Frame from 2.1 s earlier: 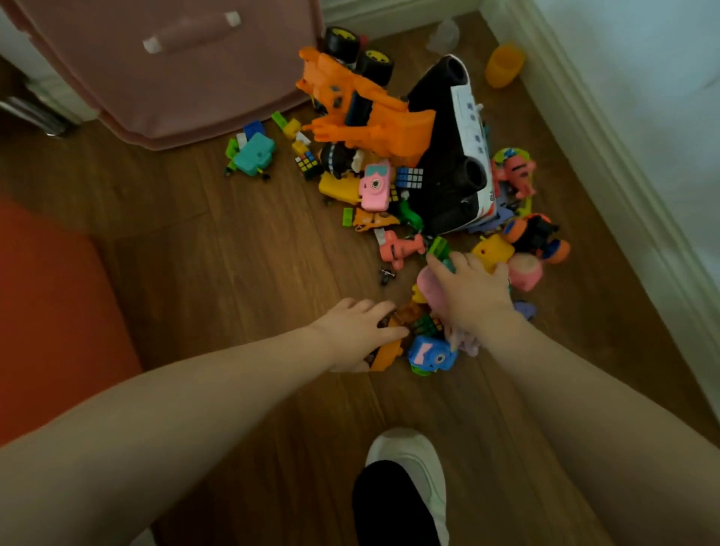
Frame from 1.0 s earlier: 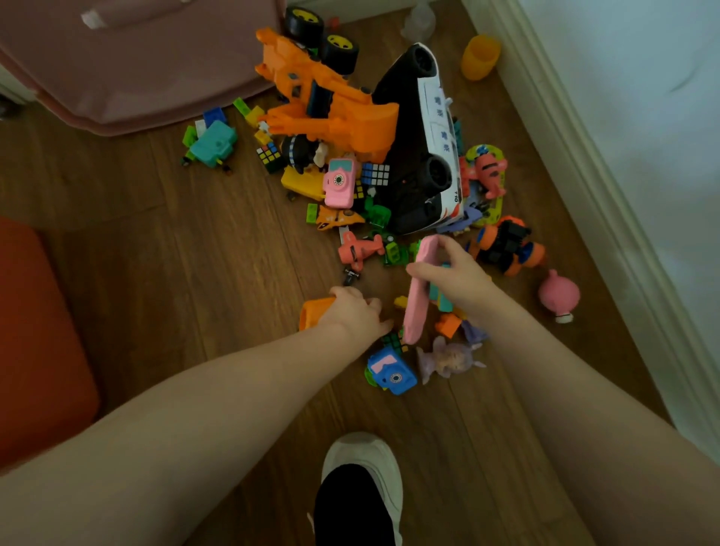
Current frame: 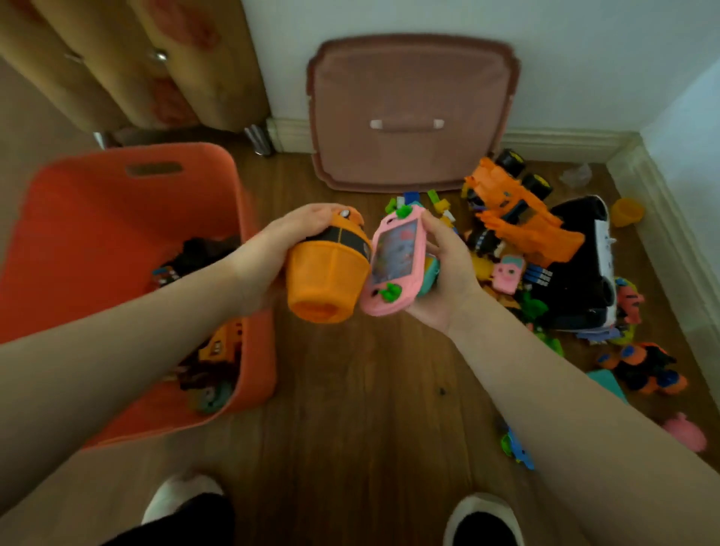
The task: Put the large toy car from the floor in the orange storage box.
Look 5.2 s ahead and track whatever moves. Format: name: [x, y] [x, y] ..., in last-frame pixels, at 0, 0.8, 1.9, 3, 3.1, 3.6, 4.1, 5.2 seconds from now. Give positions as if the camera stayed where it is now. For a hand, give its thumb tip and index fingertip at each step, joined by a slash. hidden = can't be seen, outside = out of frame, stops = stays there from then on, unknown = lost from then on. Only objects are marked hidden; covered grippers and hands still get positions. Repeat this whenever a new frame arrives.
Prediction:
orange storage box: [135, 287] [135, 287] [135, 287] [135, 287] [135, 287] [135, 287] [135, 287] [154, 289]
orange toy cement mixer: [328, 268] [128, 330] hidden hidden hidden hidden hidden [272, 214]
pink handheld water game: [395, 259] [212, 314] hidden hidden hidden hidden hidden [324, 232]
blue toy camera: [519, 449] [519, 449] [519, 449] [522, 444] [526, 445] [508, 445] [456, 276] hidden
lilac bunny figure and mini puzzle cube: hidden hidden hidden [579, 453] [575, 456] [548, 403] [519, 344] [204, 237]
left hand: [334, 221]/[350, 219] [159, 313]/[176, 276] [450, 378]/[477, 365] [541, 423]/[535, 418] [546, 441]/[538, 415] [516, 447]/[522, 420] [461, 258]/[478, 286] [287, 269]/[250, 224]
right hand: [417, 217]/[387, 226] [199, 276]/[185, 263] [543, 434]/[517, 397] [573, 453]/[562, 414] [574, 459]/[558, 414] [565, 461]/[547, 435] [520, 318]/[518, 321] [355, 234]/[370, 209]

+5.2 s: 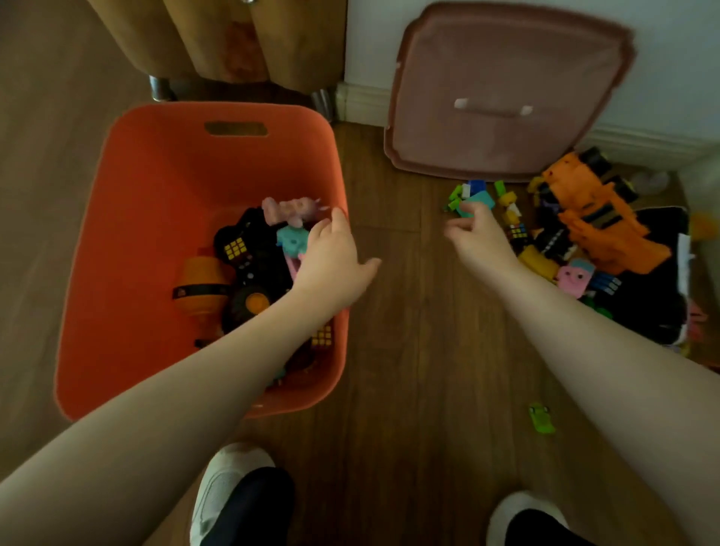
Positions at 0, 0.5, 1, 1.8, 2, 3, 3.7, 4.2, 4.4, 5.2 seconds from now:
orange storage box: [202, 253] [350, 173] [322, 180] stops
coral pink toy airplane: [564, 333] [564, 333] [564, 333] [564, 333] [564, 333] [605, 275] [505, 228] [437, 197] [437, 197] hidden
yellow toy camera: [602, 394] [602, 394] [602, 394] [568, 384] [564, 373] [579, 301] [447, 192] [444, 213] stops
green plastic toys: [593, 312] [593, 312] [593, 312] [593, 312] [593, 312] [593, 312] [593, 312] [591, 317] [590, 319] [586, 326]
lime green and white blocks: [533, 288] [533, 288] [533, 288] [533, 288] [533, 288] [533, 288] [533, 288] [533, 288] [533, 288] [508, 300]
left hand: [376, 254]/[338, 201] [436, 258]/[478, 212] [456, 261]/[516, 213] [533, 391]/[535, 387] [545, 351]/[546, 345] [621, 275]/[609, 289] [393, 164]/[402, 141] [550, 229]/[560, 226] [544, 268]/[548, 258] [523, 314]/[541, 296]
right hand: [444, 223]/[458, 197] [516, 282]/[517, 265] [579, 316]/[563, 314] [580, 397]/[582, 355] [582, 379]/[579, 350] [608, 274]/[588, 277] [466, 141]/[460, 143] [589, 253]/[578, 251] [597, 304]/[581, 297] [581, 343]/[590, 328]

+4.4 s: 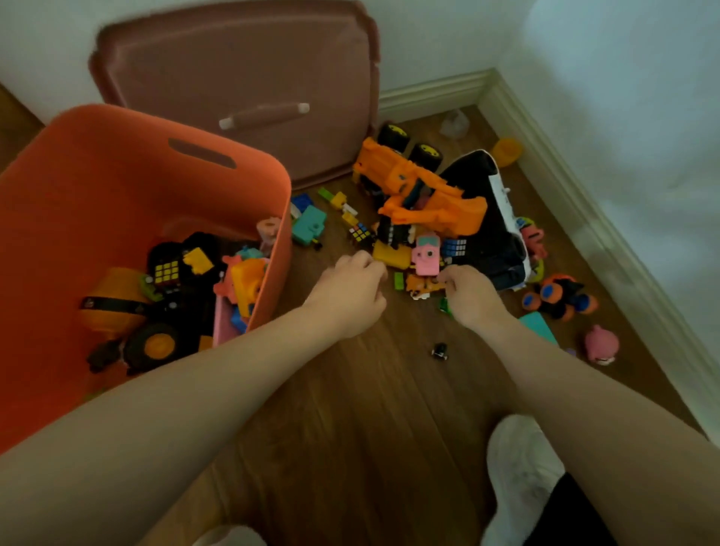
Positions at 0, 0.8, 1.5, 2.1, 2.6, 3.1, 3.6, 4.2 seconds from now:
green plastic toys: [458, 284] [458, 292] [459, 295] [460, 297] [363, 194] [290, 228] [222, 260] [222, 260]
lime green and white blocks: [399, 280] [384, 301] [371, 319] [384, 283] [284, 210] [244, 251] [210, 287] [210, 287]
orange toy jet: [422, 284] [422, 284] [422, 284] [422, 284] [422, 284] [422, 284] [422, 284] [414, 297]
left hand: [381, 286]/[384, 269] [404, 307]/[412, 281] [378, 316]/[374, 288] [397, 278]/[389, 287] [287, 187]/[312, 198] [220, 237]/[218, 219] [403, 284]/[406, 275] [400, 322]/[422, 299]
right hand: [451, 281]/[438, 276] [460, 313]/[462, 293] [445, 318]/[448, 305] [457, 278]/[453, 283] [357, 159]/[345, 178] [287, 181]/[276, 191] [438, 285]/[428, 289] [445, 343]/[442, 338]

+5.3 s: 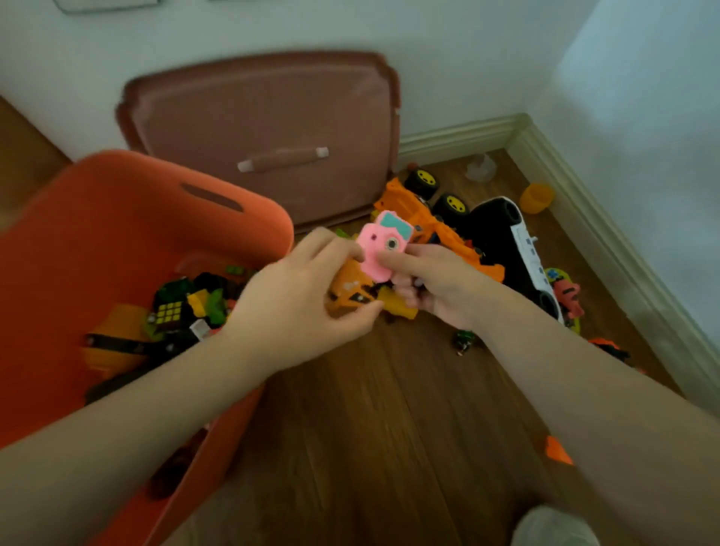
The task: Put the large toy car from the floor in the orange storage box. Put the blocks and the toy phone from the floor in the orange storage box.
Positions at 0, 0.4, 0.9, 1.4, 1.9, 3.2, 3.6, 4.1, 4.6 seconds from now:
orange toy jet: [352, 288] [208, 330] [193, 337] [193, 337] [193, 337] hidden hidden hidden hidden
pink toy camera: [384, 243] [243, 270] [194, 263] stops
large orange toy excavator: [433, 223] [433, 223] [433, 223] [418, 240] [432, 216] [128, 352] [106, 335] [101, 342] [101, 342]
left hand: [380, 300]/[365, 255] [220, 332]/[188, 286] [332, 302]/[342, 262] [395, 282]/[392, 253] [435, 243]/[358, 220] [21, 329]/outside [173, 330]/[104, 266] [281, 266]/[278, 193] [380, 293]/[378, 250]
right hand: [370, 257]/[372, 267] [213, 261]/[228, 259] [442, 247]/[432, 240] [435, 273]/[456, 247] [433, 258]/[430, 241] [125, 336]/[109, 251] [156, 293]/[187, 272] [388, 230]/[381, 220] [433, 282]/[422, 257]

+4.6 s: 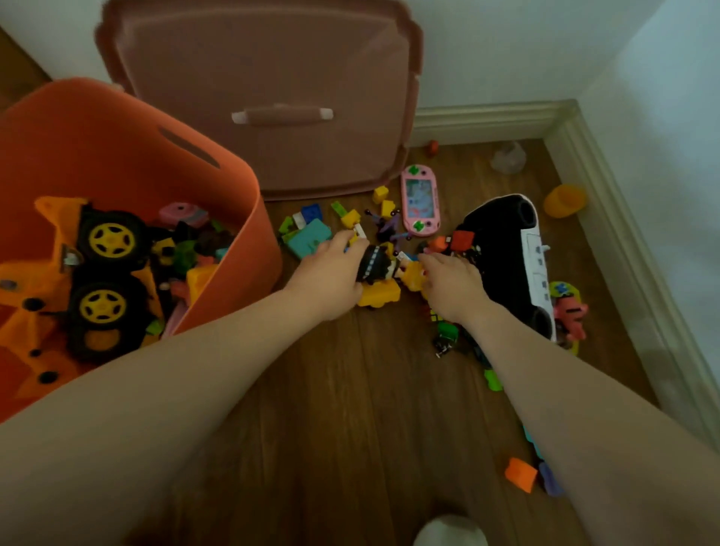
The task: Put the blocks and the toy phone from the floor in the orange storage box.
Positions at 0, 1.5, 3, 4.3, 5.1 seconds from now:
yellow toy truck: [379, 293] [348, 381] hidden [158, 298] [158, 298]
doll figure with black striped hat: [377, 263] hidden [139, 345] hidden hidden
yellow doll figure: [412, 274] [412, 274] [412, 274] [412, 274] [367, 317]
pair of mini puzzle cubes: [429, 337] [429, 337] [429, 337] [476, 341] [404, 352]
left hand: [359, 279]/[367, 233] [356, 367]/[349, 325] [158, 227]/[159, 174] [360, 367]/[375, 356] [370, 329]/[351, 289]
right hand: [423, 277]/[418, 248] [414, 294]/[415, 288] [281, 156]/[261, 162] [477, 309]/[458, 317] [400, 364]/[408, 331]

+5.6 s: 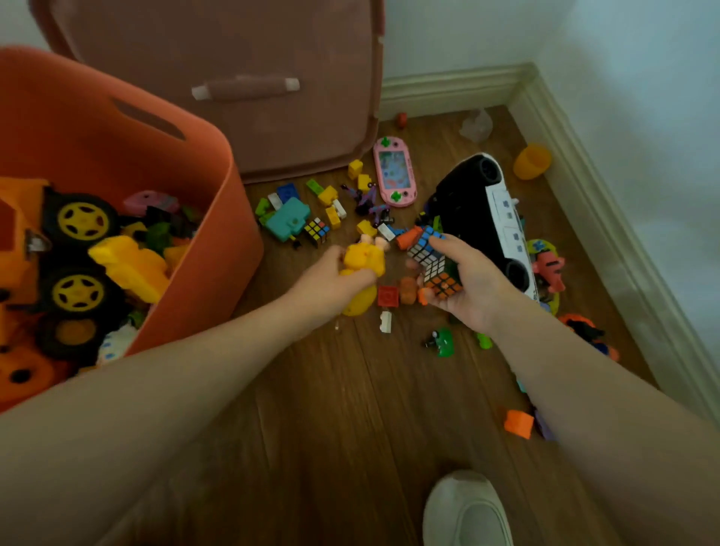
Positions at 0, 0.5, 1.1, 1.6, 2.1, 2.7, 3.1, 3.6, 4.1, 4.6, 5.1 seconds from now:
yellow doll figure: [362, 274] [30, 142] [188, 228] [176, 228] stops
pair of mini puzzle cubes: [436, 270] [151, 165] [147, 206] [145, 235] stops
red block and small white piece: [387, 296] [387, 296] [387, 296] [387, 296] [387, 296] [387, 296] hidden hidden hidden hidden [374, 318]
brown and orange toy piece: [412, 292] [412, 292] [412, 292] [412, 292] [412, 292] [413, 296] [410, 302] [407, 310] hidden hidden hidden
left hand: [378, 269]/[360, 253] [75, 155]/[41, 125] [186, 236]/[180, 178] [366, 288]/[388, 250] [388, 331]/[391, 276] [358, 314]/[371, 284] [381, 329]/[397, 298] [355, 325]/[357, 304] [381, 337]/[374, 328] [393, 328]/[393, 322] [385, 327]/[381, 323]
right hand: [425, 236]/[416, 236] [117, 106]/[148, 119] [379, 232]/[385, 242] [424, 279]/[410, 269] [415, 302]/[405, 274] [417, 288]/[414, 281] [406, 316]/[397, 288] [414, 334]/[404, 306] [400, 306]/[405, 313] [425, 309]/[437, 306] [424, 330]/[435, 316]

